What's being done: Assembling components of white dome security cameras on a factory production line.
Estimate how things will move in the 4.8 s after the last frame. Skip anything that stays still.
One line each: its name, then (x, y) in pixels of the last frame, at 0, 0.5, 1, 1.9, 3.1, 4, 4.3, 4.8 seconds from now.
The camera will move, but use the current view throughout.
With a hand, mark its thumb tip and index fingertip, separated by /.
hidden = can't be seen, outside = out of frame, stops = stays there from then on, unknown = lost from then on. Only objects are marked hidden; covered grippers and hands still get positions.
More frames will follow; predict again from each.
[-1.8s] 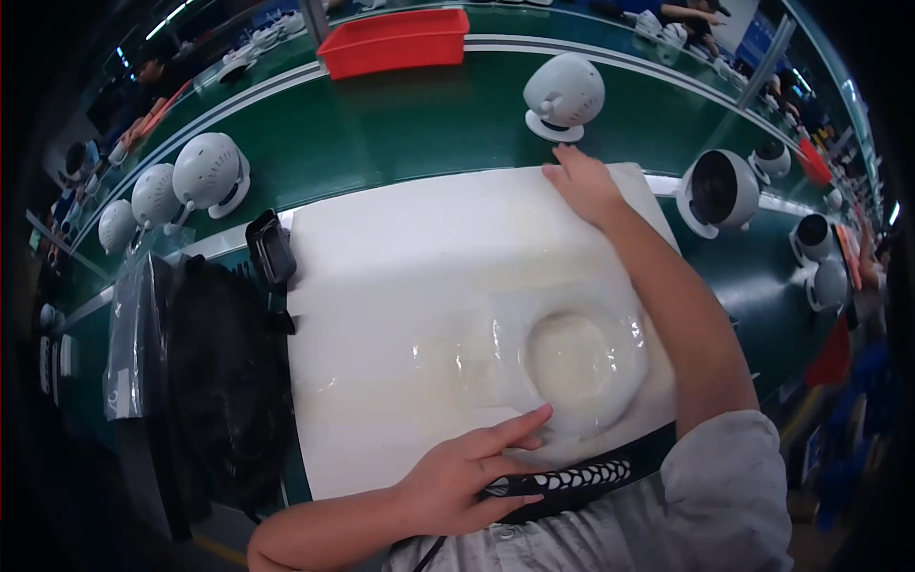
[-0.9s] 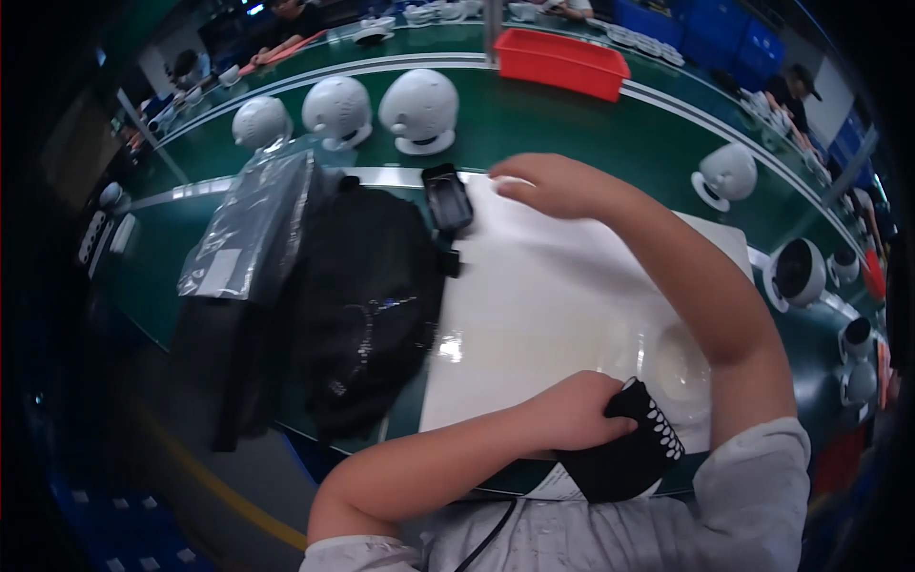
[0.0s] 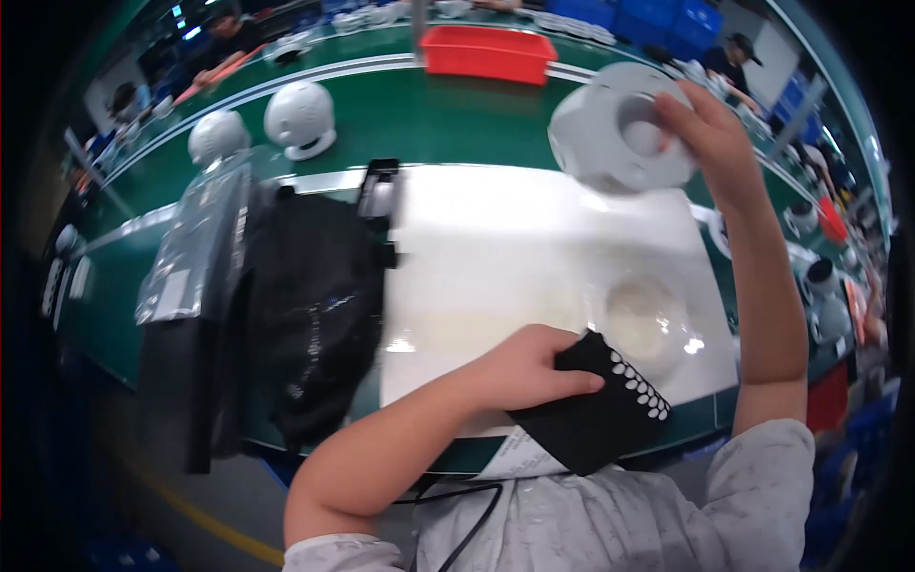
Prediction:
black adhesive pad sheet: (598, 408) (631, 411) (629, 415) (628, 412) (630, 407) (635, 418) stops
white dome camera: (622, 129) (679, 308) stops
left hand: (593, 385)/(592, 373) (607, 405)/(596, 392) (607, 414)/(598, 380) (603, 415)/(590, 414) (601, 413)/(585, 413) (597, 425)/(617, 401) stops
right hand: (662, 99)/(650, 108) (753, 360)/(765, 323) (670, 414)/(695, 388) (656, 416)/(697, 394) (656, 423)/(692, 423) (734, 293)/(775, 221) (728, 292)/(775, 212) (709, 322)/(717, 277)

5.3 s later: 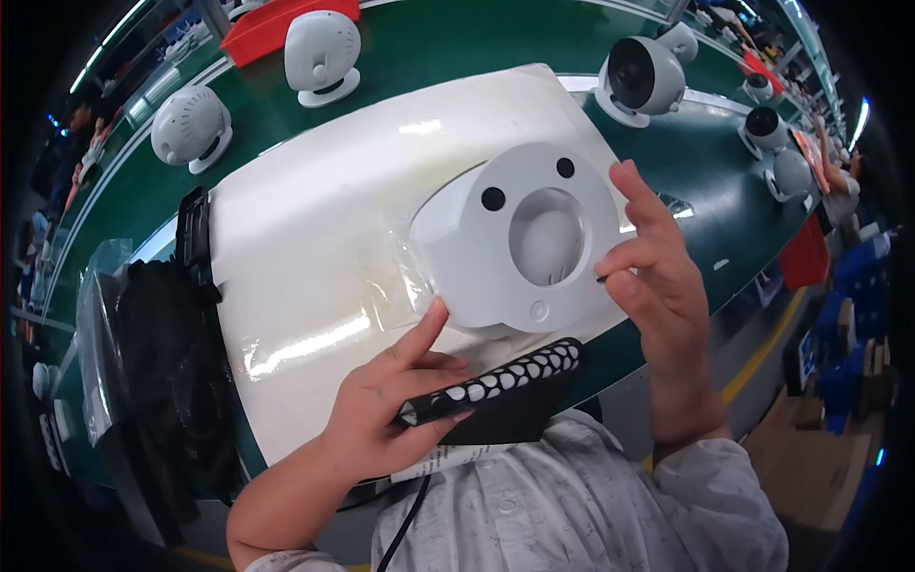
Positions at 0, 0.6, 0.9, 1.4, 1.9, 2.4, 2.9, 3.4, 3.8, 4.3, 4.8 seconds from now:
black adhesive pad sheet: (500, 393) (497, 395) (494, 394) (496, 397) (498, 399) (495, 411) (515, 406) (510, 402) (511, 407) (517, 397) (518, 400)
white dome camera: (518, 239) (518, 239) (518, 239) (509, 237) (512, 237) (512, 237) (512, 237) (512, 237) (517, 235) (261, 82) (355, 54)
right hand: (609, 281)/(600, 269) (603, 299)/(600, 263) (583, 340)/(602, 263) (592, 258)/(567, 209) (570, 359)/(594, 324) (536, 406)/(530, 415) (561, 309)/(564, 296) (573, 348)/(567, 312) (579, 250)/(574, 211) (291, 142)/(286, 138) (505, 71)/(508, 54)

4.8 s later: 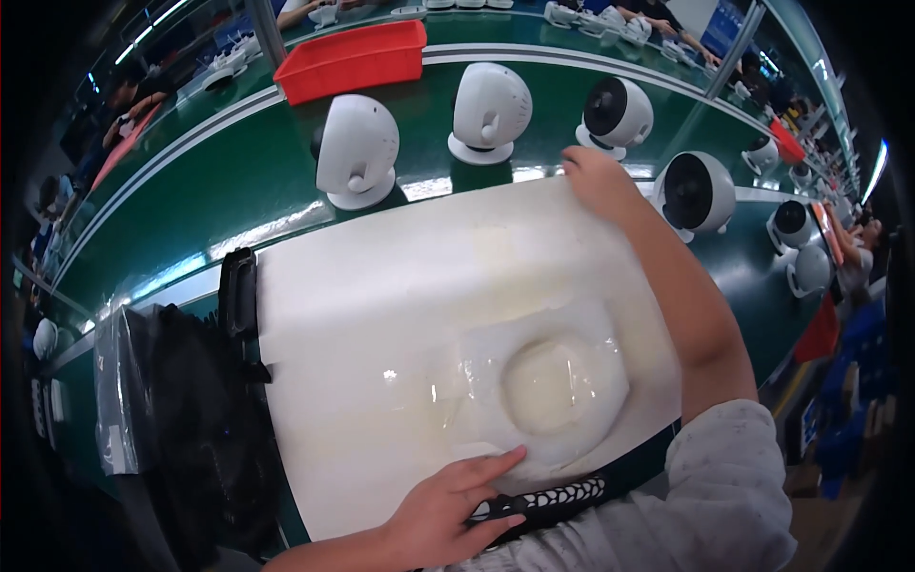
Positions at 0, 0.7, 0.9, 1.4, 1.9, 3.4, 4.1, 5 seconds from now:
black adhesive pad sheet: (550, 503) (547, 518) (552, 519) (541, 510) (533, 512) (526, 530) (524, 530) (574, 495)
white dome camera: (615, 116) (598, 348) (582, 394) (571, 400) stops
white dome camera: (490, 112) (490, 112) (490, 112) (554, 102) (655, 216) (662, 227) stops
right hand: (562, 170)/(565, 150) (664, 313)/(645, 280) (655, 328)/(622, 347) (514, 157)/(515, 145) (594, 285)/(605, 246) (546, 547)/(548, 548) (541, 557)/outside (645, 339)/(694, 223)

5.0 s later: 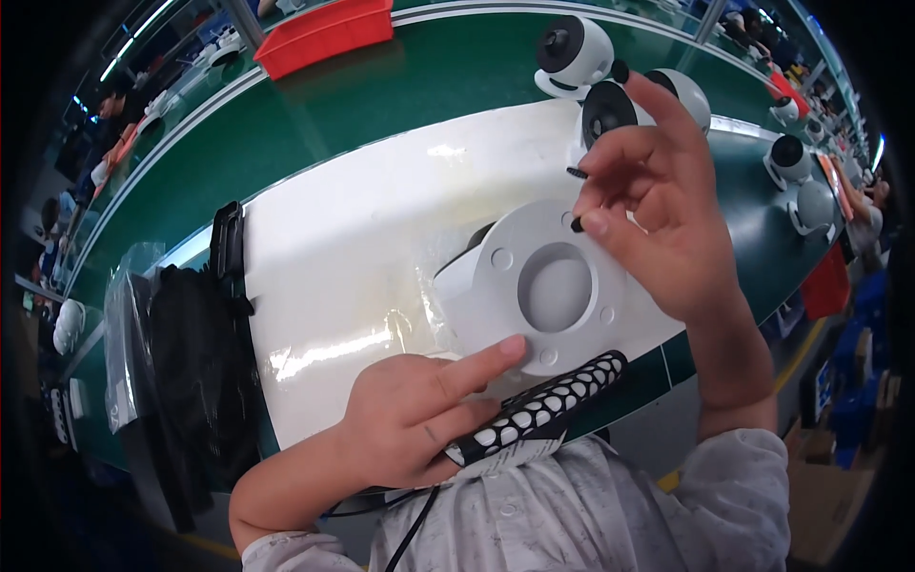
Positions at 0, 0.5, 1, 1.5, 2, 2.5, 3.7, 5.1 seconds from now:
black adhesive pad sheet: (543, 412) (543, 417) (546, 417) (544, 421) (540, 416) (508, 419) (538, 402) (539, 412)
white dome camera: (532, 289) (532, 289) (532, 289) (532, 289) (532, 289) (532, 289) (467, 150) (581, 83)
white dome camera: (615, 117) (615, 117) (615, 117) (615, 117) (615, 117) (615, 117) (615, 117) (622, 207)
left hand: (468, 432)/(480, 405) (479, 426)/(488, 413) (481, 426)/(496, 411) (497, 423)/(504, 409) (499, 421)/(496, 405) (500, 422)/(491, 407) (500, 409)/(482, 394) (500, 422)/(494, 399)
right hand: (596, 218)/(618, 83) (602, 231)/(570, 142) (575, 292)/(586, 141) (563, 319)/(553, 287) (581, 366)/(591, 354) (526, 446)/(522, 441) (511, 171)/(507, 146) (660, 192)/(668, 157)

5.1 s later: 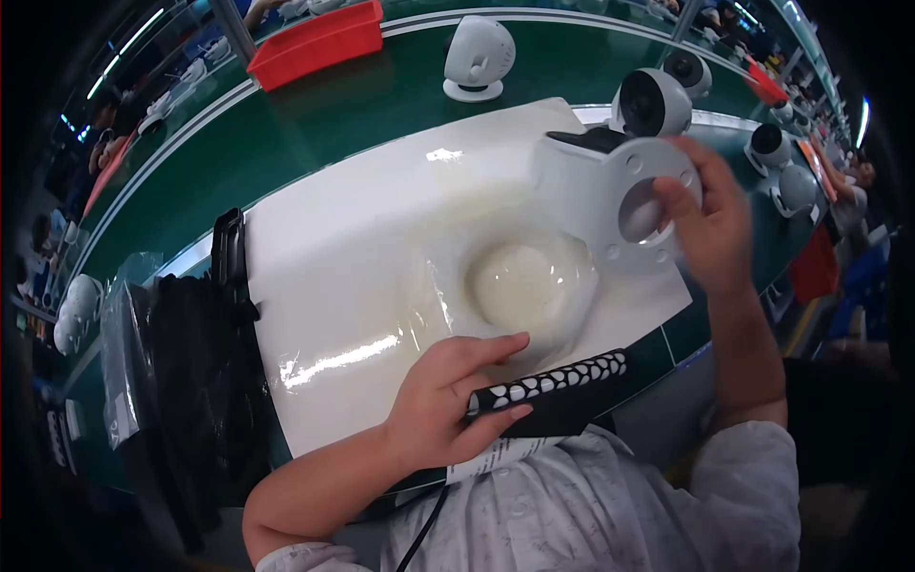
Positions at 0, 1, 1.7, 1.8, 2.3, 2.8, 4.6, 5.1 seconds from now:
white dome camera: (618, 197) (540, 257) stops
left hand: (517, 410)/(510, 386) (515, 410)/(503, 396) (504, 402)/(488, 402) (505, 404)/(488, 403) (506, 420)/(515, 400) (492, 418)/(517, 393) stops
right hand: (652, 181)/(658, 149) (591, 393)/(607, 369) (595, 386)/(614, 374) (588, 391)/(607, 380) (651, 329)/(729, 239) (601, 248)/(591, 142) (566, 247)/(551, 179) (589, 290)/(607, 240)

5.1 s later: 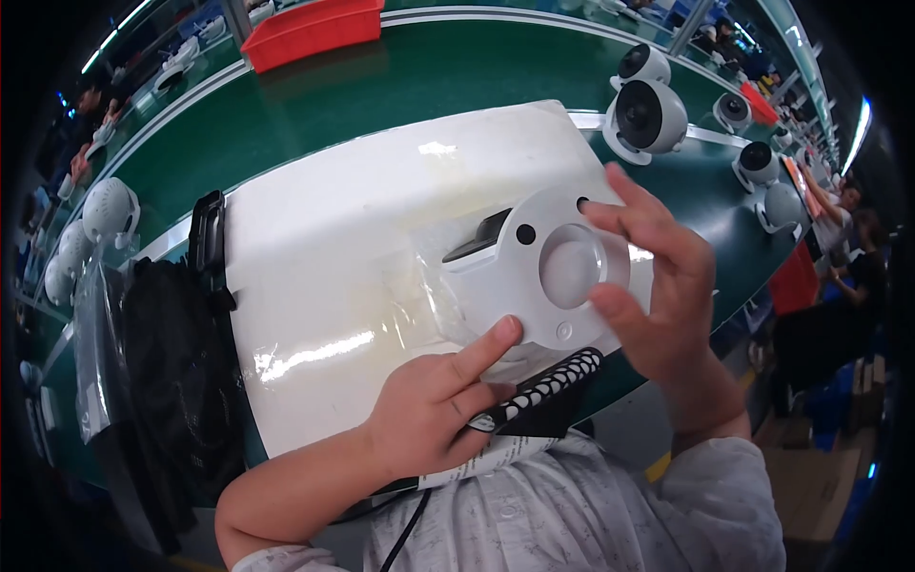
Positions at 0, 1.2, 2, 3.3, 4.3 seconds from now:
black adhesive pad sheet: (543, 400) (502, 409) (547, 393) (542, 394) (514, 422)
white dome camera: (110, 212) (110, 212) (110, 212) (110, 212) (187, 135)
left hand: (480, 419)/(502, 394) (503, 407)/(497, 388) (511, 402)/(502, 391) (510, 404)/(507, 363) (530, 371)/(540, 333)
right hand: (584, 290)/(606, 241) (539, 401)/(537, 390) (635, 304)/(636, 291) (535, 168)/(549, 138) (234, 179)/(242, 158)

